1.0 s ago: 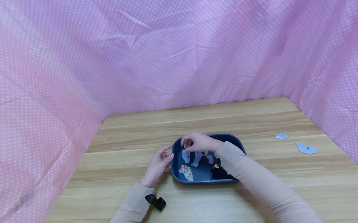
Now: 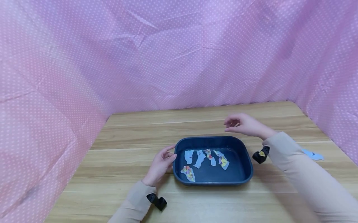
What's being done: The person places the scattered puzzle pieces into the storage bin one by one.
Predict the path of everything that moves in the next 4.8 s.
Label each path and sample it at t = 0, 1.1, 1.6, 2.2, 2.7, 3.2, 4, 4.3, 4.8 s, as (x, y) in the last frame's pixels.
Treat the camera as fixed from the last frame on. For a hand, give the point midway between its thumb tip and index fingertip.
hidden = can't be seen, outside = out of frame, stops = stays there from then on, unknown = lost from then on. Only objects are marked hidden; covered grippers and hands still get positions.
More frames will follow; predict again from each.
small pale blue puzzle piece: (287, 140) (287, 140) (287, 140) (286, 139) (285, 141) (284, 144) (287, 147) (286, 147) (280, 147)
right hand: (225, 129) (271, 136) (278, 140) (281, 143) (283, 144) (282, 146) (286, 145) (284, 145) (278, 145)

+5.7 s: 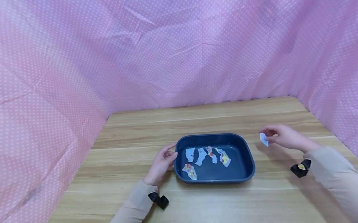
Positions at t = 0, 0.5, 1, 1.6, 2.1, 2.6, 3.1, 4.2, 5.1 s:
small pale blue puzzle piece: (264, 139) (256, 135) (244, 131) (219, 134) (206, 141) (200, 150) (199, 155) (205, 169) (204, 171)
right hand: (263, 138) (256, 133) (243, 129) (217, 131) (203, 139) (195, 146) (195, 153) (199, 169) (199, 172)

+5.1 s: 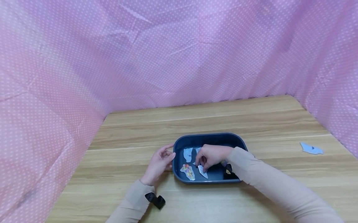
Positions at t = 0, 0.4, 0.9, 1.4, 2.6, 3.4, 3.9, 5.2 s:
right hand: (197, 172) (196, 169) (198, 170) (200, 172) (202, 150) (253, 141) (290, 150) (306, 154)

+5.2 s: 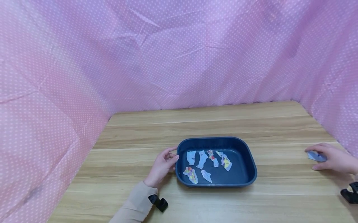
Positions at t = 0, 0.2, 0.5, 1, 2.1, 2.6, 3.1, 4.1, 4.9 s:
large pale blue puzzle piece: (317, 157) (317, 157) (317, 157) (316, 157) (310, 158) (290, 153) (273, 157) (234, 148) (212, 158)
right hand: (312, 161) (312, 161) (314, 160) (315, 159) (306, 156) (288, 148) (269, 152) (231, 144) (210, 153)

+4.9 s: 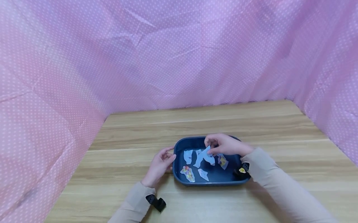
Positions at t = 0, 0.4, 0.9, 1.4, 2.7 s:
large pale blue puzzle piece: (208, 156) (211, 162) (217, 169) (219, 171) (220, 174)
right hand: (206, 152) (208, 160) (213, 166) (214, 169) (217, 172)

